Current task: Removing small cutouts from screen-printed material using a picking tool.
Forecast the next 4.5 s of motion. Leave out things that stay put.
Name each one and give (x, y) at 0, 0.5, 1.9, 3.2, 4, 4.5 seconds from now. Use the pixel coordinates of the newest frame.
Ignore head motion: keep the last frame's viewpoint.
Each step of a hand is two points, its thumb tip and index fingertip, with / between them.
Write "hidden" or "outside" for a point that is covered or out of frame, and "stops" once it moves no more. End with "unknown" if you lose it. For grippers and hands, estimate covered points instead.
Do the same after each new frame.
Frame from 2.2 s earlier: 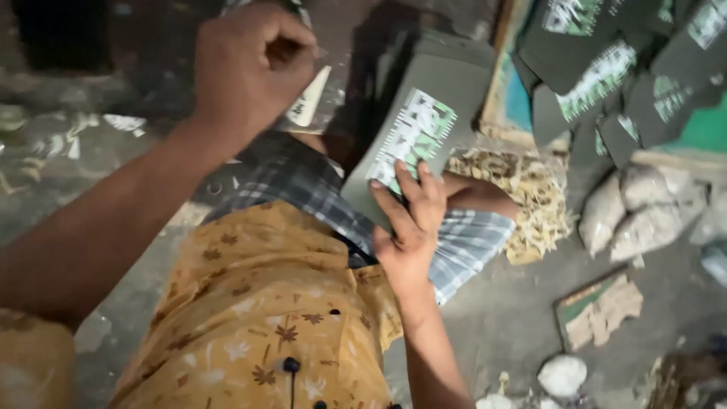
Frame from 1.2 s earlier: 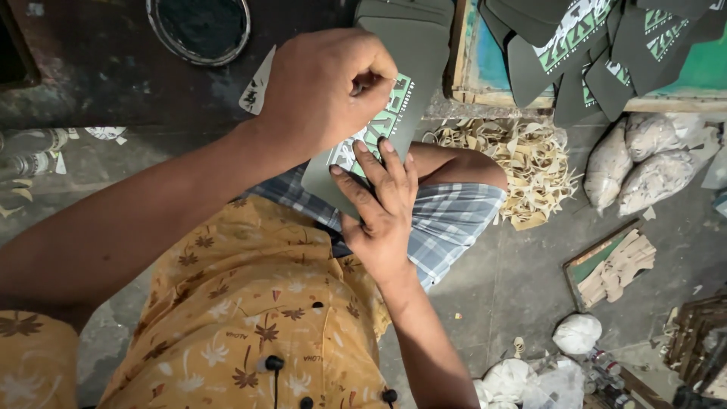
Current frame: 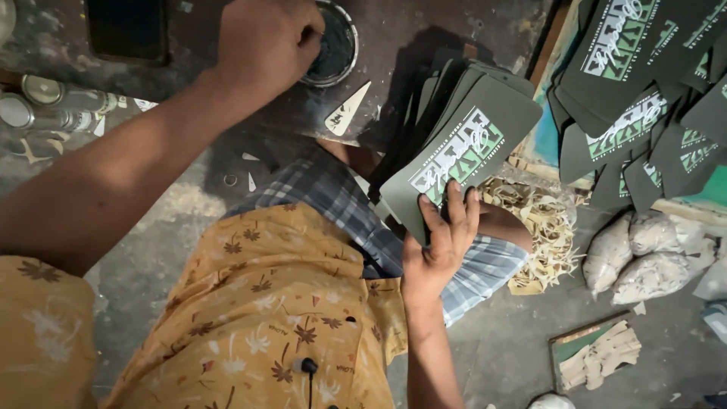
thin picking needle: (321, 35) (426, 137) (417, 134) hidden (438, 168) (438, 172)
left hand: (313, 36)/(312, 32) (413, 132)/(410, 131) (406, 134)/(404, 133) (334, 60)/(333, 61) (435, 163)/(429, 165) (434, 164)/(428, 166)
right hand: (418, 220)/(422, 201) (420, 225)/(422, 188) (415, 228)/(419, 191) (412, 217)/(415, 189) stops

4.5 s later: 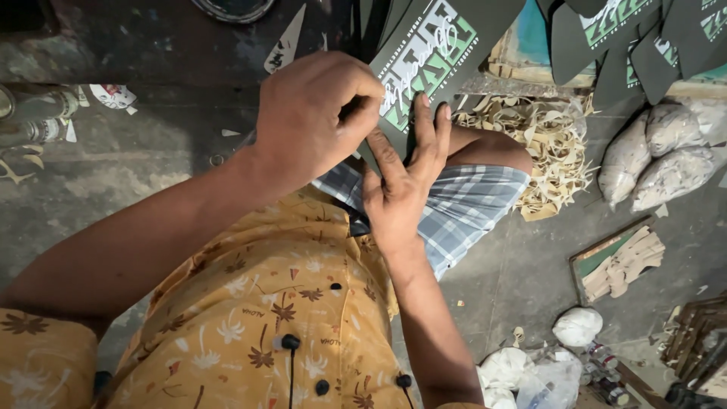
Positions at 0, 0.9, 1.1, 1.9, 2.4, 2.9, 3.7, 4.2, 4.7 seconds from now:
thin picking needle: (384, 100) (380, 88) (383, 82) (384, 80) (403, 52) (402, 50) (294, 3) outside (360, 59)
dark green sheet with white and green print: (426, 66) (424, 64) (425, 64) (425, 63) (423, 66) (423, 65) (420, 67) (422, 79) (412, 71)
left hand: (378, 92)/(369, 95) (378, 84)/(370, 88) (379, 76)/(366, 83) (381, 76)/(368, 79) (390, 46)/(378, 48) (393, 47)/(376, 50) unknown
right hand: (377, 164)/(369, 125) (379, 167)/(367, 126) (380, 169)/(368, 126) (379, 166)/(367, 124) (383, 170)/(367, 126) (391, 170)/(373, 132) (391, 175)/(373, 137) (389, 169)/(376, 143) (390, 179)/(371, 142)

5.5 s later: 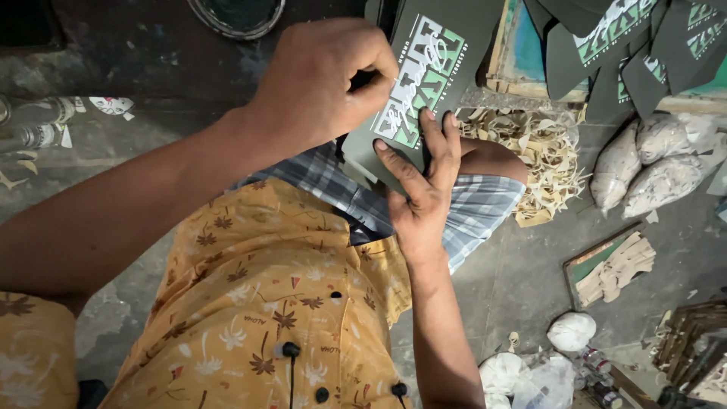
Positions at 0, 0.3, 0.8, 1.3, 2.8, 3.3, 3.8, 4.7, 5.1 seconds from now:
thin picking needle: (396, 80) (397, 82) (399, 79) (397, 83) (381, 70) (259, 75) (243, 54) outside (391, 80)
dark green sheet with white and green print: (421, 82) (422, 82) (422, 83) (420, 85) (414, 90) outside outside stops
left hand: (384, 77)/(375, 79) (384, 81)/(375, 81) (386, 78)/(381, 73) (385, 81)/(376, 82) (366, 75)/(358, 70) (248, 80)/(239, 66) (236, 56)/(225, 47) outside (387, 83)/(381, 72)
right hand: (390, 179)/(376, 148) (388, 177)/(377, 150) (388, 177)/(376, 149) (387, 179)/(376, 152) (390, 184)/(374, 155) (698, 142)/(669, 102) (586, 72)/(608, 42) (431, 216)/(438, 196) (363, 184)/(391, 138)

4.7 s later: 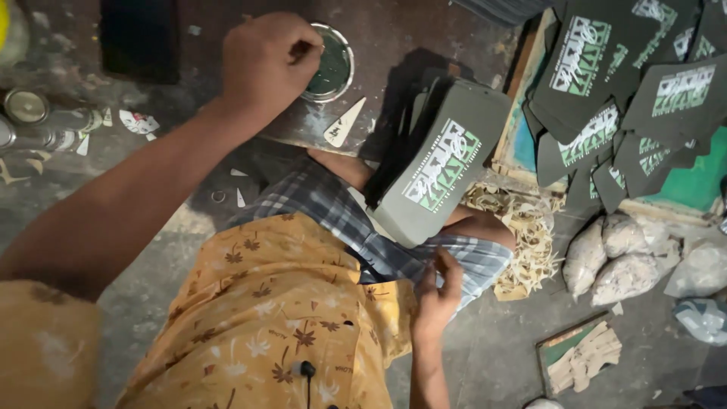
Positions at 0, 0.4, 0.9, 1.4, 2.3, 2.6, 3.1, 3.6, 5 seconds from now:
thin picking needle: (324, 50) (432, 151) (431, 153) (430, 150) (372, 87) (314, 44) (369, 89) (432, 142) (429, 149)
left hand: (319, 46)/(314, 44) (429, 153)/(426, 143) (425, 152)/(422, 148) (424, 152)/(420, 147) (361, 80)/(358, 80) (304, 44)/(302, 40) (324, 54)/(321, 52) (431, 142)/(425, 137) (423, 146)/(422, 141)
right hand: (430, 266)/(439, 249) (384, 228)/(418, 194) (390, 221)/(416, 191) (390, 222)/(415, 190) (390, 232)/(417, 202) (398, 236)/(433, 208) (398, 234)/(436, 212) (392, 233)/(418, 206) (394, 232)/(411, 208)

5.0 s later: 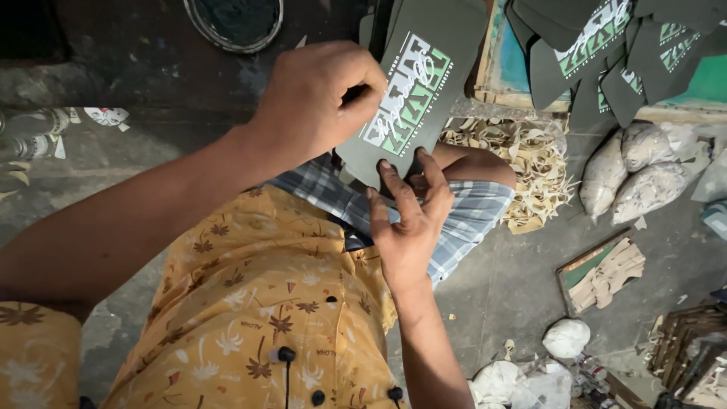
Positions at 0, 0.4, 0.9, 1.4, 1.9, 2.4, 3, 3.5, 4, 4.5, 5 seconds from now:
thin picking needle: (386, 93) (389, 93) (235, 2) outside (380, 61) (403, 69) (404, 75) (382, 59) (231, 11) (317, 19) (444, 68)
dark green sheet with white and green print: (408, 94) (410, 93) (409, 98) (412, 97) (399, 105) (404, 104) (405, 105) (403, 107) stops
left hand: (379, 91)/(374, 85) (379, 93)/(376, 85) (223, 2)/outside (230, 4)/outside (372, 56)/(362, 48) (398, 68)/(390, 64) (397, 74)/(387, 74) (372, 57)/(367, 54) (224, 13)/(217, 11) (306, 17)/(298, 14) (436, 68)/(427, 60)
right hand: (372, 196)/(384, 167) (374, 199)/(385, 167) (376, 200)/(402, 165) (390, 201)/(407, 171) (392, 204)/(407, 185) (395, 210)/(386, 170) (393, 210)/(384, 173) (389, 214)/(382, 176) (391, 207)/(384, 183) (396, 210)/(390, 178) (390, 213)/(382, 176)

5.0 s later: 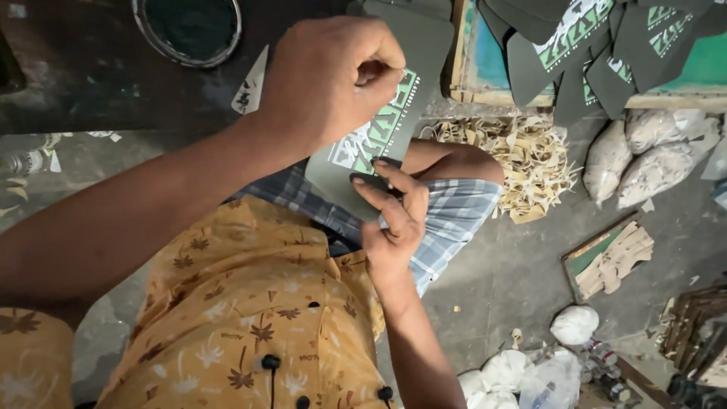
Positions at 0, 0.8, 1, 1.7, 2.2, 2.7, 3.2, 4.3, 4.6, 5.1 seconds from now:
thin picking needle: (404, 73) (403, 68) (391, 63) (341, 113) (342, 138) (344, 136) (345, 141) (342, 126) stops
dark green sheet with white and green print: (375, 118) (373, 118) (374, 114) (376, 104) (382, 100) stops
left hand: (397, 73)/(386, 67) (395, 66)/(384, 65) (385, 62)/(373, 61) (339, 109)/(329, 111) (339, 137)/(329, 135) (340, 131)/(331, 134) (339, 133)/(330, 136) (335, 122)/(325, 127) stops
right hand: (371, 220)/(359, 184) (367, 212)/(357, 182) (368, 217)/(357, 181) (370, 213)/(357, 173) (370, 210)/(357, 171) stops

